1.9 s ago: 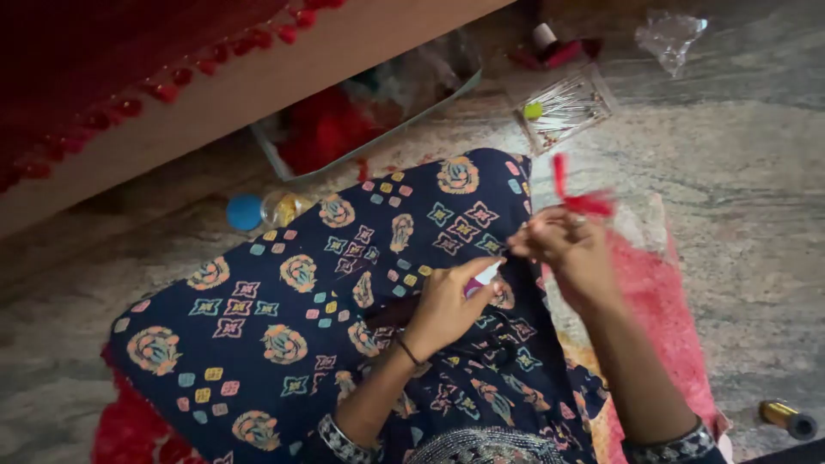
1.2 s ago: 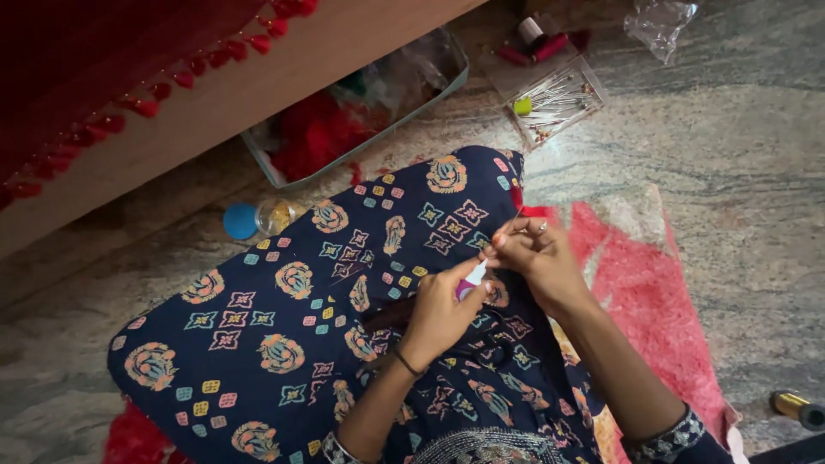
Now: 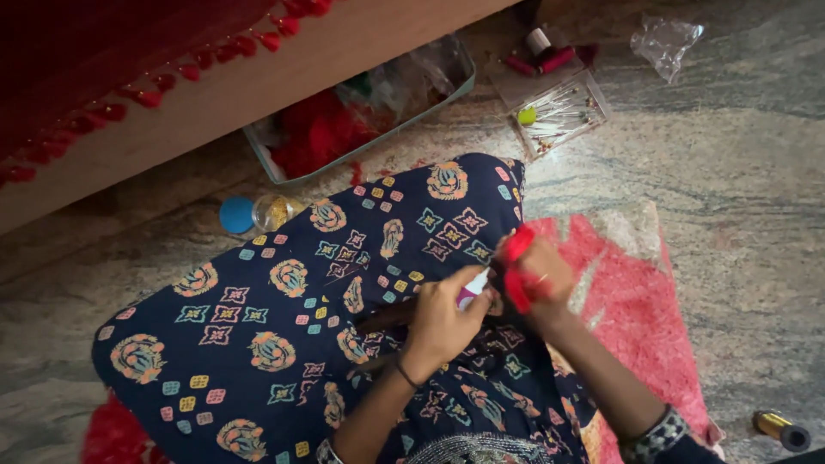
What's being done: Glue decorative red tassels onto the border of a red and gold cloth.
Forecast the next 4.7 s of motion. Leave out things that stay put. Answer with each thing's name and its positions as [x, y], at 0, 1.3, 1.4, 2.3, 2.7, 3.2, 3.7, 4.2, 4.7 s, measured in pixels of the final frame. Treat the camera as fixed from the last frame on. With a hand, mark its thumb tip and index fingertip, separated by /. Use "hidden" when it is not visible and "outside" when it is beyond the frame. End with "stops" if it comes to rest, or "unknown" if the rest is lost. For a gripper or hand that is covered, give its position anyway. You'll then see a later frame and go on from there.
purple and yellow glue tube: [467, 295] [472, 287] [472, 288] [470, 274] [470, 278] [466, 287] [465, 289] [463, 290] [450, 261]
needle with red tassels: [516, 263] [592, 221] [587, 221] [551, 262] [594, 215] [573, 253] hidden hidden hidden
left hand: [488, 288]/[487, 269] [494, 280]/[483, 276] [489, 278]/[481, 274] [489, 271]/[485, 257] [489, 268]/[482, 268] [492, 269]/[491, 279] [473, 270]/[472, 288] [481, 275]/[473, 288] [448, 246]/[462, 252]
right hand: [508, 256]/[508, 253] [529, 252]/[529, 252] [525, 258]/[526, 258] [497, 269]/[494, 263] [532, 234]/[538, 240] [582, 280]/[593, 274] [496, 273]/[487, 263] [500, 284]/[497, 271] [507, 244]/[510, 235]

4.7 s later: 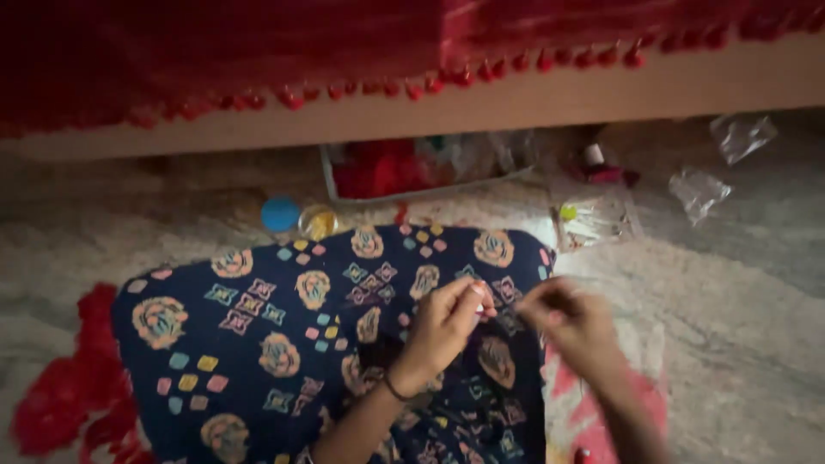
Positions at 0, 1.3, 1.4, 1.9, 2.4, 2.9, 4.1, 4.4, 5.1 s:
purple and yellow glue tube: [477, 307] outside outside outside outside outside outside outside outside
red and gold cloth with tassel border: [322, 49] outside outside outside outside outside outside outside outside
left hand: [482, 293]/[489, 302] outside outside outside outside outside outside outside outside
right hand: [525, 310]/[528, 303] outside outside outside outside outside outside outside outside

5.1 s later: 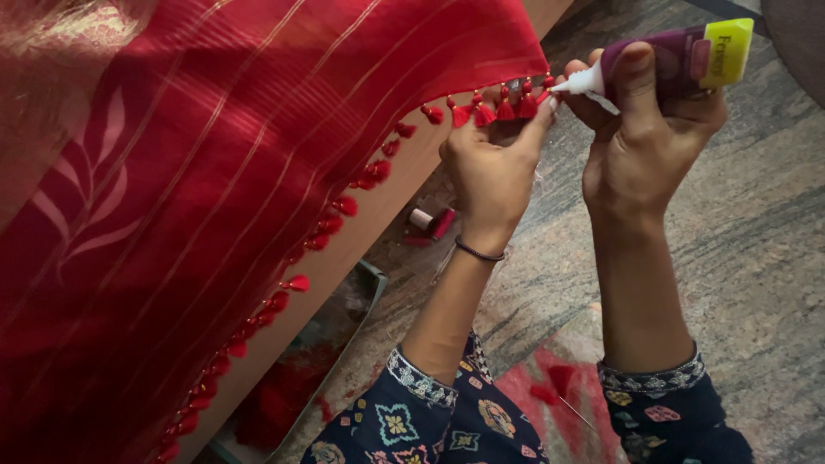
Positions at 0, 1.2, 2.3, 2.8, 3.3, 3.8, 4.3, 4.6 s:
purple and yellow glue tube: [661, 64] [658, 73] [596, 93] [601, 90] [599, 97] [590, 94] [584, 95] [583, 97]
red and gold cloth with tassel border: [204, 177] [201, 179] [187, 184] stops
left hand: [549, 102]/[534, 91] [501, 109]/[499, 93] [514, 117]/[494, 105] [512, 116]/[494, 103] [499, 127]/[491, 111] [484, 128]/[503, 114] [491, 125]/[515, 120] [490, 125]/[513, 120]
right hand: [643, 54]/[628, 52] [656, 59]/[632, 62] [566, 82]/[578, 70] [571, 85]/[597, 79] [567, 87]/[590, 83] [565, 94]/[607, 80] [550, 86]/[559, 94] [549, 86]/[555, 83]

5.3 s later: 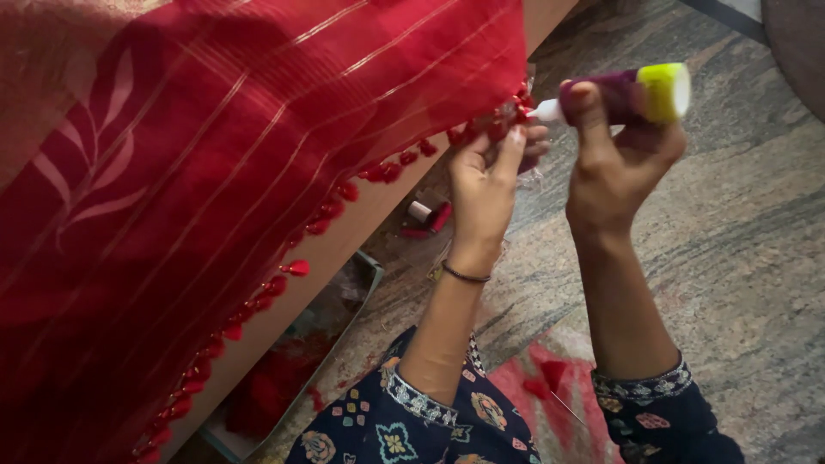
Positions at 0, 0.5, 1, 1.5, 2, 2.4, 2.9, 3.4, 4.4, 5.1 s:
purple and yellow glue tube: [615, 98] [631, 186] [600, 227] [610, 247] [669, 217] [689, 282] [629, 220] [616, 101] [608, 101] [603, 107]
red and gold cloth with tassel border: [204, 165] [210, 150] [219, 146] [217, 143] [264, 141] [285, 148] [205, 146] [193, 144] [191, 150] [188, 151]
left hand: [516, 131]/[532, 122] [440, 151]/[437, 183] [476, 132]/[477, 103] [467, 127]/[440, 102] [468, 126]/[448, 107] [498, 119]/[484, 112] [476, 132]/[464, 113] [487, 131]/[469, 117] [497, 125]/[460, 117] [497, 123]/[459, 113]
right hand: [581, 94]/[604, 91] [731, 135]/[632, 156] [677, 186]/[612, 205] [666, 191]/[601, 237] [648, 208]/[646, 198] [677, 270]/[683, 268] [606, 216]/[619, 202] [577, 115]/[577, 92] [566, 105]/[568, 84] [564, 111]/[575, 86]

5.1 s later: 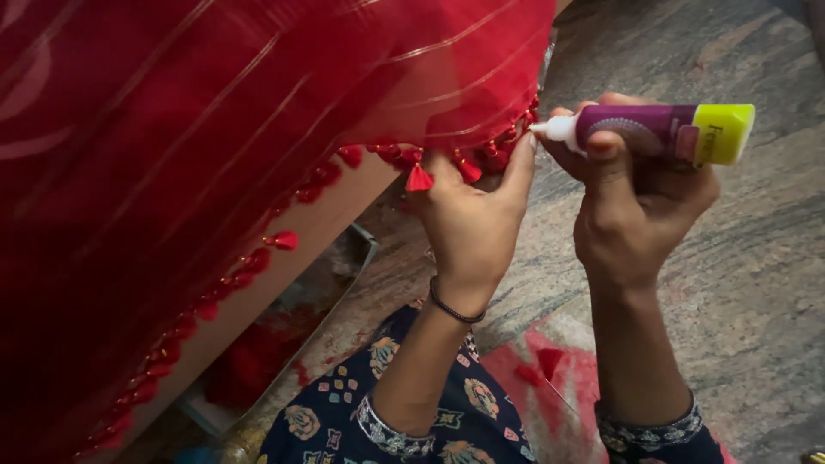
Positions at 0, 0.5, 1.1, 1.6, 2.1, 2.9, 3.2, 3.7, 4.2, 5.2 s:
purple and yellow glue tube: [650, 131] [667, 136] [647, 144] [635, 150] [624, 159] [638, 150] [620, 153] [591, 135] [588, 139] [577, 167]
red and gold cloth with tassel border: [193, 135] [201, 136] [208, 139] [206, 140] [207, 139] [206, 133] [209, 130] [211, 137] [182, 166] [166, 172]
left hand: [530, 136]/[490, 121] [516, 146]/[506, 122] [523, 146]/[515, 124] [521, 153]/[509, 134] [507, 154]/[504, 135] [505, 162]/[502, 139] [482, 158]/[486, 142] [479, 154]/[477, 131] [475, 160]/[470, 145] [415, 204]/[432, 145]
right hand: [607, 131]/[620, 105] [623, 137]/[621, 118] [603, 142]/[610, 121] [588, 146]/[607, 120] [574, 157]/[582, 138] [588, 148]/[602, 129] [574, 154]/[584, 136] [549, 139]/[564, 117] [544, 135]/[559, 113] [548, 163]/[553, 146]

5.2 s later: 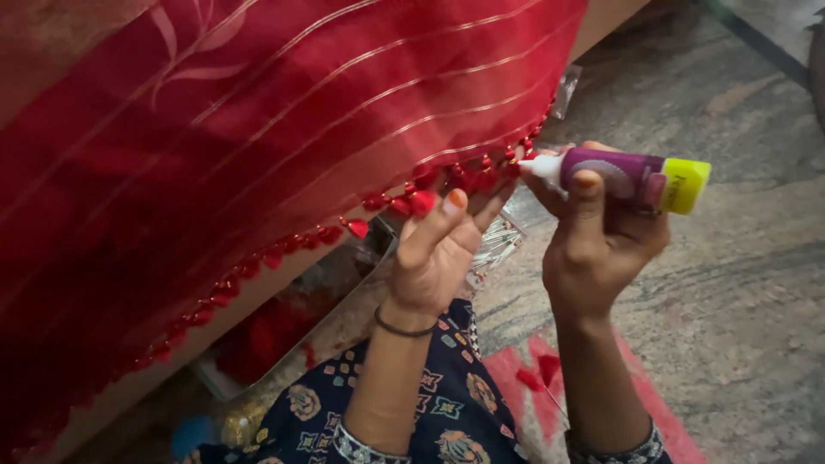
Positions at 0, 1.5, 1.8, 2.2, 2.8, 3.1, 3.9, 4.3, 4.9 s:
purple and yellow glue tube: [620, 177] [577, 181] [578, 190] [583, 189] [609, 178] [614, 186] [580, 192] [550, 195] [538, 199]
left hand: [458, 198]/[479, 144] [485, 187]/[496, 168] [481, 189]/[491, 172] [440, 179]/[451, 163] [416, 192]/[418, 183] [469, 191]/[458, 167] [461, 194]/[449, 192] [465, 197]/[449, 201] [468, 202]/[447, 195]
right hand: [592, 170]/[597, 155] [536, 183]/[552, 168] [535, 191]/[549, 180] [545, 188]/[560, 174] [600, 183]/[587, 167] [600, 188]/[588, 167] [558, 191]/[561, 176] [519, 196]/[528, 178] [505, 202]/[519, 185]

